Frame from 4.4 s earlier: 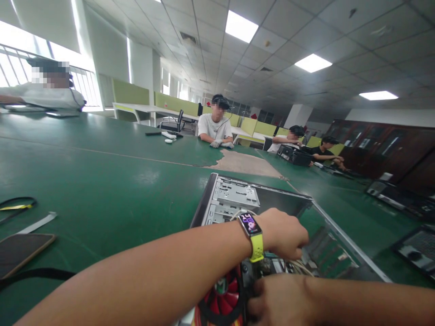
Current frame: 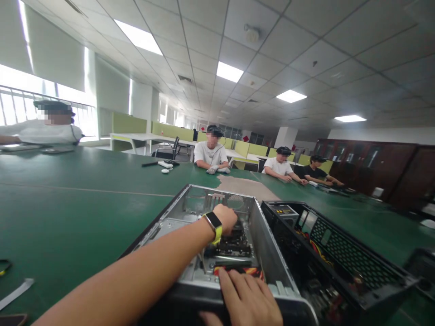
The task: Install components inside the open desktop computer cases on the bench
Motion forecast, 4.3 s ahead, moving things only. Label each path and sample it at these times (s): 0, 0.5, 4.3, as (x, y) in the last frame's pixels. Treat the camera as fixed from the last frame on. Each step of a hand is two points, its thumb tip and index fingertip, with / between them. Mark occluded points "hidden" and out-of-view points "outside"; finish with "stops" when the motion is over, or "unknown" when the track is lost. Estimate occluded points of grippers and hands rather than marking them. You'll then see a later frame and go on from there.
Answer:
silver computer case with red fan: (214, 249) (214, 185) (295, 201)
black mesh computer case with red card: (330, 258) (330, 258) (259, 304)
left hand: (229, 234)/(230, 226) (226, 207)/(223, 213) outside
right hand: (210, 301)/(222, 270) (228, 208)/(234, 205) outside

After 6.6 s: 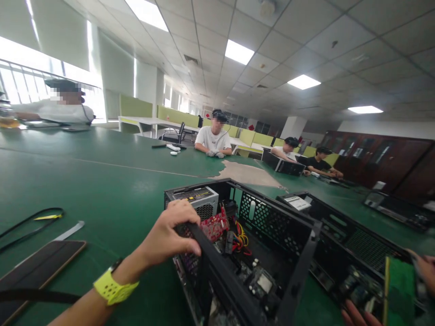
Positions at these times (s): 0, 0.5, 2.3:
black mesh computer case with red card: (241, 254) (240, 257) (238, 266)
green RAM stick: hidden (312, 231) (237, 255)
left hand: (203, 257)/(196, 232) (264, 300)/(237, 301) unknown

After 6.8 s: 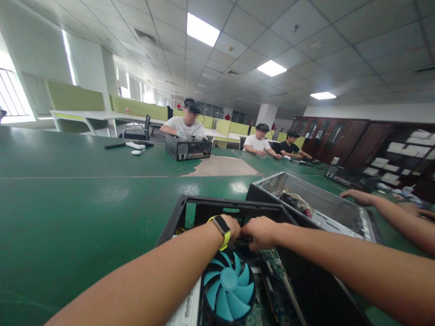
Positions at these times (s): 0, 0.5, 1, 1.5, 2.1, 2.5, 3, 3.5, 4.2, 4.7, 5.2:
left hand: (226, 250)/(233, 241) (226, 248)/(230, 241) (229, 254)/(238, 261) (226, 246)/(228, 242) (227, 251)/(231, 243) (227, 252)/(231, 244) (228, 253)/(230, 243) (236, 254)/(233, 240) (232, 205)/(231, 201) stops
right hand: (252, 248)/(248, 241) (249, 243)/(246, 243) (252, 241)/(248, 239) (248, 241)/(247, 240) (253, 246)/(250, 243) stops

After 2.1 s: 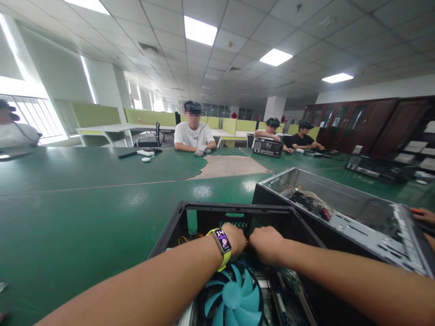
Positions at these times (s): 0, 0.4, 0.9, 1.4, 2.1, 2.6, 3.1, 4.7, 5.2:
left hand: (232, 260)/(236, 251) (232, 262)/(237, 251) (232, 263)/(236, 251) (240, 265)/(238, 247) (235, 209)/(233, 205) (235, 211)/(231, 206) (235, 212)/(232, 206) (233, 219)/(235, 204) (223, 203)/(224, 204)

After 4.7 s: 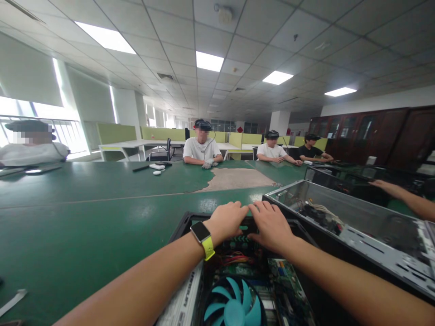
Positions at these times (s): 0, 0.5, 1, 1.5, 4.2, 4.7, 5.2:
silver computer case with red card: (350, 231) (350, 231) (350, 231) (350, 231) (308, 286) (286, 292) (273, 289)
bundle of beige cables: hidden hidden hidden hidden (295, 248) (295, 248) (296, 283)
left hand: (242, 231)/(243, 216) (232, 215)/(232, 216) (234, 220)/(234, 220) (226, 265)/(230, 261) outside unknown
right hand: (253, 232)/(253, 213) (249, 226)/(254, 218) (245, 233)/(252, 231) (265, 274)/(259, 267) unknown

